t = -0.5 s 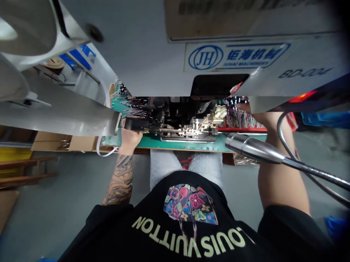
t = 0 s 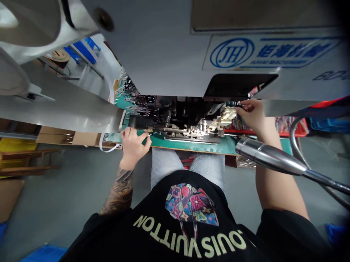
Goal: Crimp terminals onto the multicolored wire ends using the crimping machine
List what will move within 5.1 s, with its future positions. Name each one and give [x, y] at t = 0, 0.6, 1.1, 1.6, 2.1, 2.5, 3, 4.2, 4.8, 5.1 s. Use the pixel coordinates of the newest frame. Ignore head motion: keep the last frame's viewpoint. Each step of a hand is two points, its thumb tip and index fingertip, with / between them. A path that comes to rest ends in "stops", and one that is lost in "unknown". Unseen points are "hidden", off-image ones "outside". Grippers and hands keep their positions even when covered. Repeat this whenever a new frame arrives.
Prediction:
black cable with multicolored wire ends: [147, 135] [186, 152] [191, 155] [191, 143] stops
left hand: [148, 137]/[148, 136] [180, 155]/[181, 159] [188, 157]/[188, 160] [188, 146]/[189, 148] [186, 145]/[188, 146] [187, 145]/[190, 147] [187, 143]/[189, 145] stops

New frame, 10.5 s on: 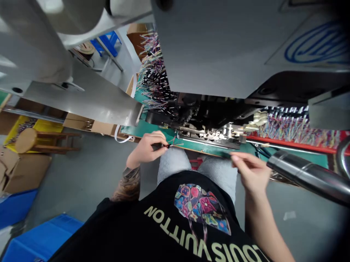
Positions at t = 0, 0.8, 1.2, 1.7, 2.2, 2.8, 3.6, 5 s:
black cable with multicolored wire ends: [163, 146] [207, 147] [209, 143] [207, 143] [209, 143] [207, 146] [206, 144] [208, 147]
left hand: [168, 147]/[167, 149] [202, 148]/[202, 152] [204, 146]/[205, 151] [202, 146]/[203, 150] [204, 145]/[205, 148] [203, 147]/[203, 151] [201, 145]/[203, 149] [205, 149]/[205, 151]
right hand: [229, 154]/[230, 154] [213, 142]/[207, 154] [213, 136]/[213, 155] [209, 139]/[208, 152] [214, 135]/[214, 149] [211, 139]/[207, 148] [208, 138]/[204, 146] [213, 138]/[210, 146]

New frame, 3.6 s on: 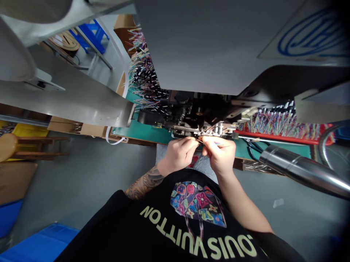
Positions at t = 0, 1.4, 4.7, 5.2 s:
black cable with multicolored wire ends: hidden hidden [194, 159] [203, 145]
left hand: [196, 143]/[198, 147] [200, 147]/[200, 149] [196, 161]/[195, 158] [199, 148]/[198, 151]

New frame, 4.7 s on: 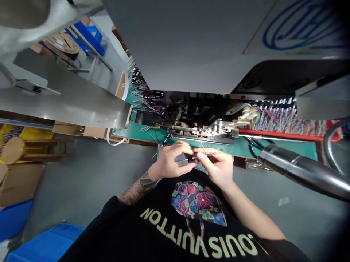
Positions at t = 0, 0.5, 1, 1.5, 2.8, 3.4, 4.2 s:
black cable with multicolored wire ends: [192, 159] [202, 144] [200, 144] [200, 143] [199, 141] [199, 144] [195, 156]
left hand: [195, 161]/[193, 158] [198, 148]/[197, 151] [197, 146]/[197, 147] [196, 145]/[196, 148] [195, 143]/[195, 145] [196, 145]/[196, 147] [198, 153]/[193, 158]

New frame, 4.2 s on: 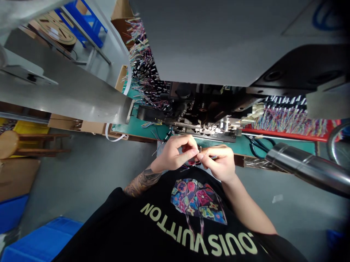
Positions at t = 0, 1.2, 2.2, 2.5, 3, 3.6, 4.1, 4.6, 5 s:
black cable with multicolored wire ends: [198, 154] [201, 144] [200, 140] [201, 142] [202, 138] [199, 146] [202, 144] [204, 140] [203, 138]
left hand: [201, 150]/[195, 155] [200, 151]/[204, 147] [196, 142]/[198, 145] [197, 143]/[198, 147] [197, 140]/[203, 143] [198, 146]/[193, 152] [199, 146]/[198, 151] [201, 142]/[202, 145] [200, 140]/[201, 143]
right hand: [194, 153]/[199, 166] [209, 134]/[204, 139] [205, 133]/[201, 142] [206, 135]/[204, 142] [210, 130]/[208, 145] [196, 147]/[196, 143] [205, 138]/[206, 145] [212, 129]/[212, 142] [211, 128]/[210, 141]

